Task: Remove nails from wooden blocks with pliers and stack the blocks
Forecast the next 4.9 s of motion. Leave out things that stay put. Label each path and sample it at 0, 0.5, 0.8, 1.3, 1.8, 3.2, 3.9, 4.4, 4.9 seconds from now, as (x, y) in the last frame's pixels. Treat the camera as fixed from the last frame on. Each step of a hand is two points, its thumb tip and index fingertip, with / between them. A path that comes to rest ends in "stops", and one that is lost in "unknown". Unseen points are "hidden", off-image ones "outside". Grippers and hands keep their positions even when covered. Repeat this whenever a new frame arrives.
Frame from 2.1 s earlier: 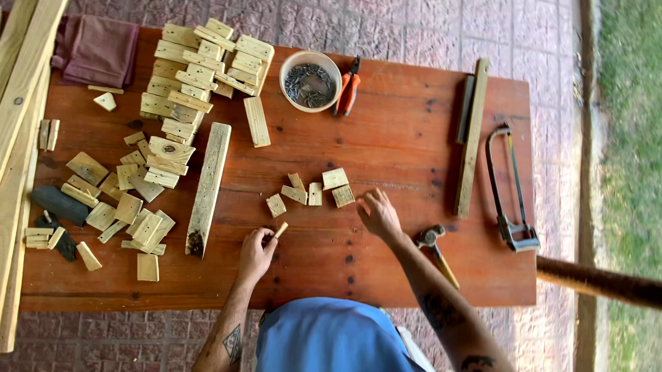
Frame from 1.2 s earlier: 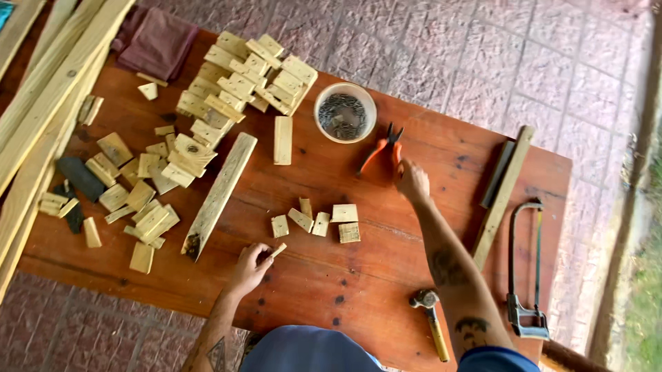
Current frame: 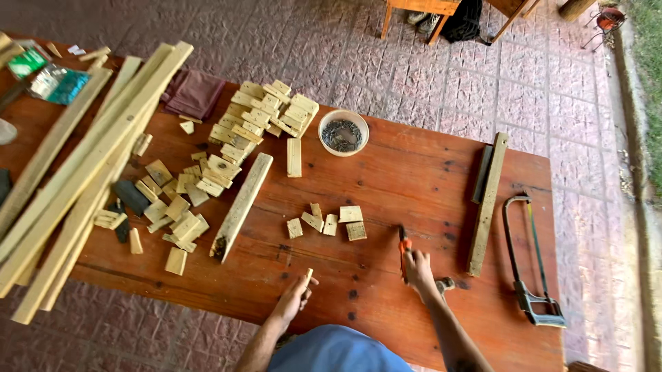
orange-handled pliers: (405, 250) (353, 274) (362, 270) (356, 276) (372, 287) (358, 295) (359, 286) (358, 289) (357, 291)
thin wooden block: (308, 277) (319, 241) (327, 239) (326, 248) (342, 256) (339, 273) (335, 255) (327, 271) (330, 269)
left hand: (305, 275)/(317, 287) (317, 240)/(324, 250) (321, 241)/(331, 250) (316, 247)/(331, 256) (341, 274)/(351, 266) (333, 266)/(334, 265) (331, 275)/(333, 254) (328, 269)/(336, 245) (323, 253)/(328, 248)
right hand: (406, 253)/(403, 259) (357, 295)/(364, 293) (365, 294)/(373, 287) (367, 294)/(373, 292) (386, 290)/(387, 275) (358, 323)/(353, 309) (373, 300)/(373, 283) (370, 310)/(365, 288) (367, 314)/(359, 293)

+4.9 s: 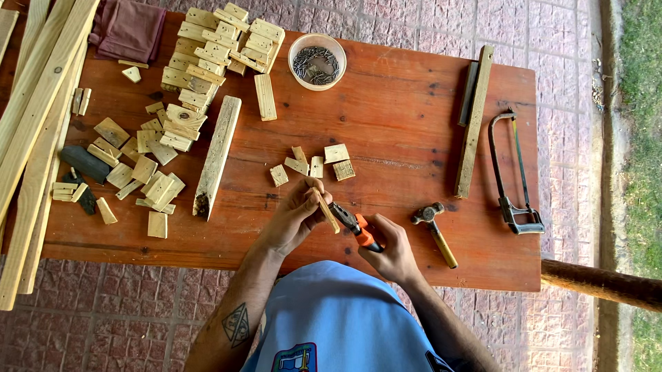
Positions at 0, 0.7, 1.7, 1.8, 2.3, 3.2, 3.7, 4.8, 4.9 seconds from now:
orange-handled pliers: (358, 228) (359, 214) (336, 88) (338, 104) (339, 197) (340, 223) (348, 225) (357, 170) (348, 138)
thin wooden block: (326, 211) (242, 218) (168, 210) (167, 207) (173, 218) stops
square wooden block: (279, 175) (279, 175) (279, 175) (279, 175) (282, 179) (311, 213) (323, 217) (176, 214) (169, 205)
left hand: (315, 195)/(319, 190) (244, 210)/(238, 200) (173, 216)/(167, 208) (169, 213)/(163, 207) (286, 187)/(278, 169) (305, 211)/(305, 208) (327, 200)/(323, 232) (172, 213)/(160, 215) (165, 213)/(150, 210)
right hand: (368, 248)/(357, 230) (367, 234)/(372, 223) (327, 103)/(342, 109) (328, 120)/(343, 127) (333, 213)/(346, 216) (350, 234)/(360, 235) (360, 236)/(361, 225) (351, 182)/(361, 183) (345, 152)/(355, 157)

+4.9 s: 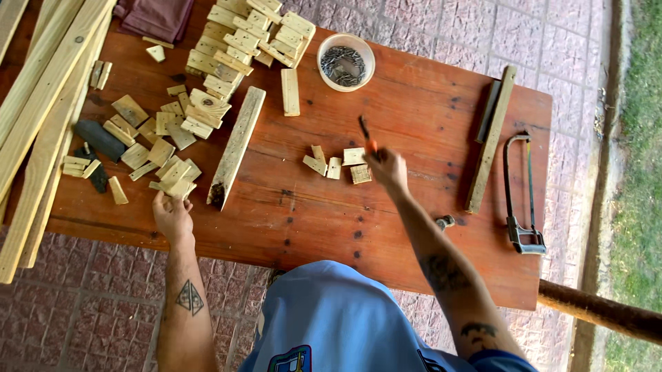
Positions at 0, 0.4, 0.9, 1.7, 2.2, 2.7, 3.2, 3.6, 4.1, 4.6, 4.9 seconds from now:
orange-handled pliers: (369, 142) (373, 90) (381, 192) (354, 217) (362, 215) (371, 222) (368, 229) (370, 231) (369, 230) (376, 223) (377, 229)
small pale wooden block: (314, 164) (314, 164) (316, 170) (333, 200) (335, 200) (345, 205) (343, 214) (347, 208) stops
left hand: (176, 197)/(161, 192) (207, 184)/(202, 171) (310, 173)/(310, 163) (331, 216)/(331, 203) (337, 214)/(335, 203) (349, 220)/(349, 212) (343, 227)/(347, 217) (350, 214)/(348, 204) (352, 210)/(347, 207) (358, 221)/(357, 206) (352, 227)/(356, 223)
right hand: (364, 155)/(373, 160) (363, 103)/(374, 108) (371, 206)/(383, 212) (361, 231)/(367, 233) (372, 231)/(380, 223) (382, 233)/(383, 222) (375, 243)/(378, 230) (367, 252)/(366, 241) (368, 252)/(365, 243) (391, 234)/(391, 222) (388, 240)/(387, 227)

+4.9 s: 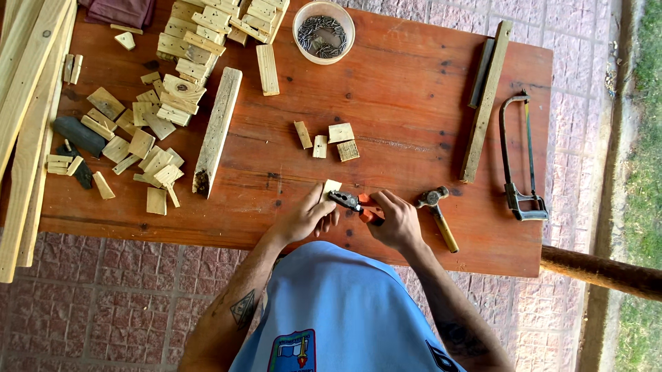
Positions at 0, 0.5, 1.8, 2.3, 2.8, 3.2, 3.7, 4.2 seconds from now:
left hand: (334, 205)/(339, 201) (330, 207)/(332, 201) (329, 188)/(331, 169) (335, 198)/(344, 186) (332, 200)/(342, 196) (323, 193)/(340, 178) (336, 191)/(331, 186) (332, 197)/(336, 173)
right hand: (373, 216)/(371, 203) (365, 229)/(361, 215) (369, 215)/(371, 204) (373, 217)/(376, 211) (366, 232)/(366, 217) (360, 237)/(356, 224) (362, 234)/(357, 222) (375, 213)/(379, 205)

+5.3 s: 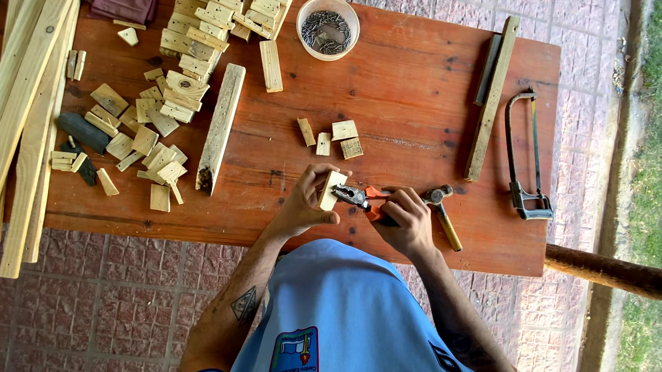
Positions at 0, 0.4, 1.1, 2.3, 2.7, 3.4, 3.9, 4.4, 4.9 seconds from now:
orange-handled pliers: (366, 198) (371, 203) (388, 184) (360, 107) (381, 209) (354, 202) (358, 205) (371, 209) (381, 213)
small pale wooden block: (332, 190) (338, 195) (290, 181) (153, 167) stops
small tan wooden block: (306, 131) (306, 131) (306, 131) (306, 131) (310, 142) (321, 186) (327, 194) (344, 194) (353, 199)
left hand: (342, 222)/(336, 167) (351, 228)/(342, 171) (293, 183)/(290, 171) (232, 149)/(236, 143) (299, 143)/(309, 131) (322, 204)/(313, 186) (330, 210)/(325, 194) (346, 209)/(345, 202) (359, 218)/(356, 202)
right hand: (375, 208)/(381, 214) (375, 209)/(382, 192) (396, 202)/(404, 182) (349, 123)/(361, 127) (370, 219)/(378, 228) (360, 218)/(367, 218) (368, 216)/(376, 217) (381, 216)/(384, 204) (392, 224)/(394, 214)

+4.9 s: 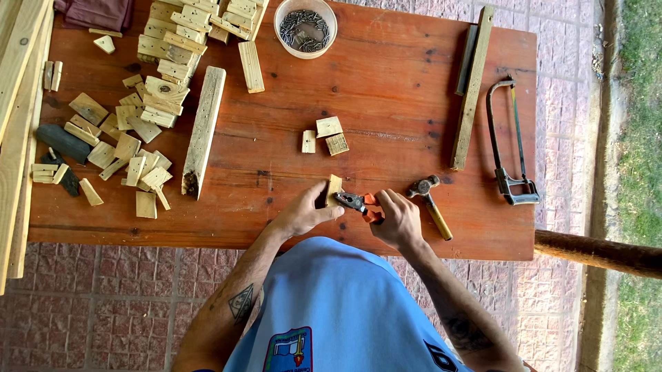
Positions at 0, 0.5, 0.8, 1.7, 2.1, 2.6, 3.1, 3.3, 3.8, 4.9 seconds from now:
left hand: (342, 209)/(339, 194) (340, 210)/(341, 198) (338, 199)/(337, 175) (337, 198)/(343, 187) (328, 205)/(338, 197) (323, 201)/(333, 189) (335, 202)/(332, 177) (339, 203)/(330, 181) (332, 213)/(332, 166) (357, 236)/(346, 162)
right hand: (376, 214)/(378, 205) (365, 226)/(371, 216) (359, 234)/(356, 224) (371, 215)/(376, 209) (361, 228)/(374, 219) (359, 234)/(367, 222) (361, 235)/(359, 224) (361, 232)/(364, 223) (362, 218)/(372, 213) (382, 200)/(391, 206)

